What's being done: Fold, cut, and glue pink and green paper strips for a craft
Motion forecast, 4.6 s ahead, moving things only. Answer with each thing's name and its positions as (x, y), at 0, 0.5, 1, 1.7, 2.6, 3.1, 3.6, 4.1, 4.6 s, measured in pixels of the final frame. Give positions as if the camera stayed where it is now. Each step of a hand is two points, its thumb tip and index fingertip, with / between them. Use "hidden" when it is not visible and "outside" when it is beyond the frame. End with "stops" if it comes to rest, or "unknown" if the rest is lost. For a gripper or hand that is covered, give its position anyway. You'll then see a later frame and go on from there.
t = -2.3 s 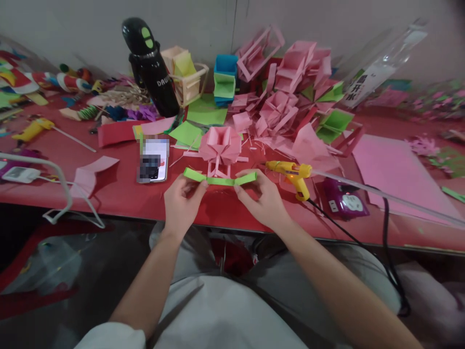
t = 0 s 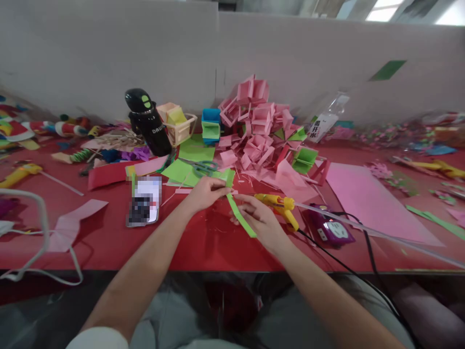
green paper strip: (232, 201) (241, 200) (243, 201) (221, 214) (233, 205) (229, 216) (228, 203) (232, 203) (237, 204)
left hand: (235, 192)/(230, 197) (235, 205)/(241, 208) (236, 209)/(242, 205) (238, 209)/(236, 211) (238, 203)/(238, 209) (239, 203)/(244, 193) (236, 196)/(238, 184) (237, 193)/(234, 182) (240, 201)/(243, 186)
right hand: (236, 211)/(232, 198) (238, 204)/(235, 202) (239, 205)/(240, 199) (236, 201)/(238, 200) (241, 206)/(232, 204) (237, 210)/(232, 193) (239, 204)/(238, 195) (229, 202)/(238, 216) (233, 205)/(236, 212)

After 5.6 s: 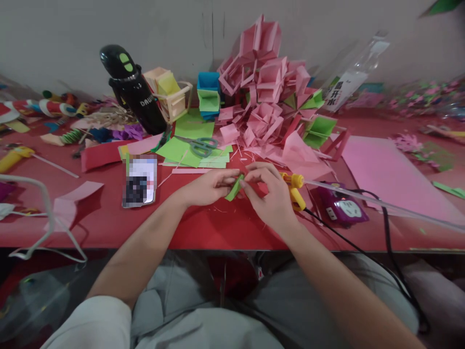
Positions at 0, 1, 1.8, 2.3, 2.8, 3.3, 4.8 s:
green paper strip: (235, 187) (228, 177) (227, 178) (224, 177) (232, 174) (231, 177) (219, 196)
left hand: (233, 194)/(249, 177) (233, 181)/(236, 174) (236, 184)/(234, 177) (239, 186)/(229, 180) (225, 180)/(226, 171) (224, 178)/(220, 176) (219, 204)/(214, 196)
right hand: (245, 182)/(245, 184) (238, 179)/(239, 185) (239, 179)/(245, 192) (234, 180)/(240, 192) (243, 178)/(243, 186) (239, 180)/(240, 190) (223, 205)/(221, 192)

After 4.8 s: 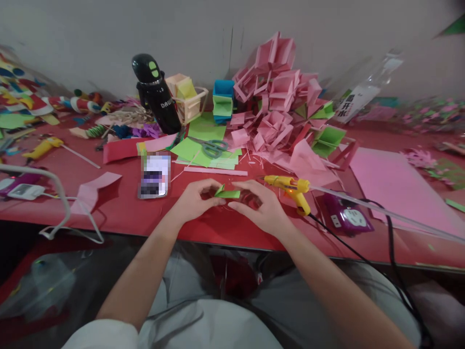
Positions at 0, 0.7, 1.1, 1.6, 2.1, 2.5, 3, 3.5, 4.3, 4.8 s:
green paper strip: (228, 194) (232, 185) (240, 210) (232, 209) (236, 205) (237, 209) (244, 218) (247, 219) (237, 208) (233, 204)
pink paper strip: (216, 171) (216, 171) (222, 171) (227, 171) (238, 193) (231, 209) (240, 210) (242, 209) (240, 206) hidden
left hand: (228, 201)/(223, 194) (216, 185)/(211, 172) (222, 173)/(225, 168) (234, 172)/(234, 173) (246, 184)/(248, 182) (250, 198)/(243, 194) (250, 198)/(242, 195) (247, 200)/(247, 189) (247, 196)/(244, 194) (243, 191)/(241, 193)
right hand: (232, 202)/(231, 190) (252, 180)/(249, 179) (248, 186)/(247, 192) (239, 190)/(240, 194) (249, 182)/(252, 187) (248, 185)/(258, 173) (251, 180)/(252, 163) (250, 175)/(249, 159) (254, 171)/(255, 163) (239, 182)/(241, 181)

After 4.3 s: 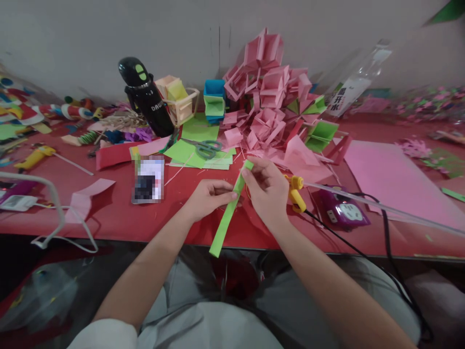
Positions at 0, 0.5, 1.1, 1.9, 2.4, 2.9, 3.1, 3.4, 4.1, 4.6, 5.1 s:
green paper strip: (230, 208) (226, 205) (225, 204) (220, 210) (220, 208) (226, 212) (227, 210) (223, 215) (226, 218) (226, 226) (210, 228)
pink paper strip: (232, 207) hidden hidden (228, 194) (227, 189) (220, 220) (220, 219) (226, 197) (226, 195) (229, 204) (224, 210)
left hand: (239, 196)/(238, 194) (236, 191)/(234, 193) (236, 187)/(233, 190) (226, 184)/(227, 188) (230, 185)/(232, 190) (230, 185)/(233, 190) (232, 186)/(231, 190) (229, 183)/(230, 185) (231, 184)/(232, 184) (233, 189)/(230, 192) (230, 195)/(227, 187)
right hand: (245, 170)/(246, 163) (230, 183)/(233, 181) (232, 182)/(234, 188) (232, 191)/(221, 187) (238, 187)/(227, 186) (238, 186)/(227, 185) (237, 189)/(225, 186) (235, 194)/(222, 185) (237, 180)/(232, 181) (231, 182)/(240, 195) (228, 188)/(232, 207)

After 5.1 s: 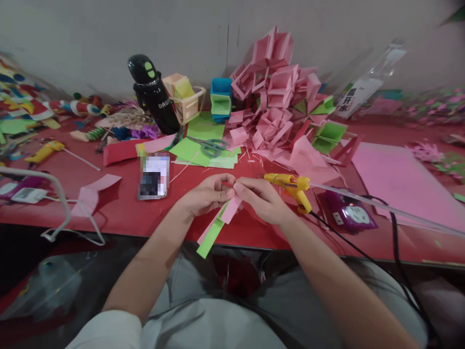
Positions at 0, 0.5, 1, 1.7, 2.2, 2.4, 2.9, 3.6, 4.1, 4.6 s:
green paper strip: (216, 226) (213, 225) (211, 223) (233, 176) (227, 181) (227, 181) (227, 181) (236, 180) (243, 181) (229, 168)
pink paper strip: (230, 208) (227, 205) (226, 203) (227, 183) (226, 185) (226, 185) (225, 184) (233, 182) (239, 184) (225, 171)
left hand: (236, 194)/(232, 186) (233, 193)/(232, 190) (236, 191)/(232, 188) (215, 160)/(214, 162) (219, 162)/(221, 165) (221, 163)/(221, 167) (223, 163)/(224, 168) (240, 196)/(242, 185) (242, 208)/(244, 203) (233, 180)/(233, 175)
right hand: (235, 186)/(238, 205) (235, 182)/(238, 203) (236, 178)/(235, 199) (233, 193)/(230, 169) (228, 193)/(226, 184) (229, 197)/(226, 188) (233, 193)/(224, 188) (236, 200)/(240, 196) (238, 203)/(249, 183) (236, 187)/(241, 177)

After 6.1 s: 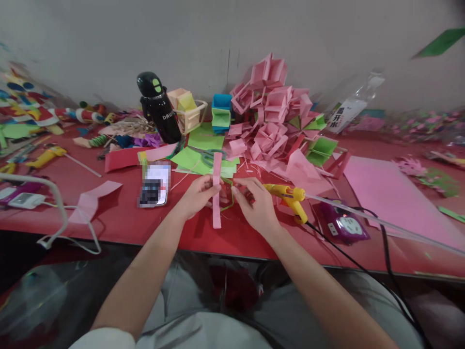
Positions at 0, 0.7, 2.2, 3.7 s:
pink paper strip: (217, 190) (241, 187) (239, 188) (227, 190)
left hand: (226, 187)/(222, 185) (220, 194)/(230, 193) (227, 193)/(222, 192) (226, 187)/(227, 189)
right hand: (235, 189)/(232, 183) (244, 185)/(244, 185) (237, 189)/(237, 186) (234, 198)/(235, 172)

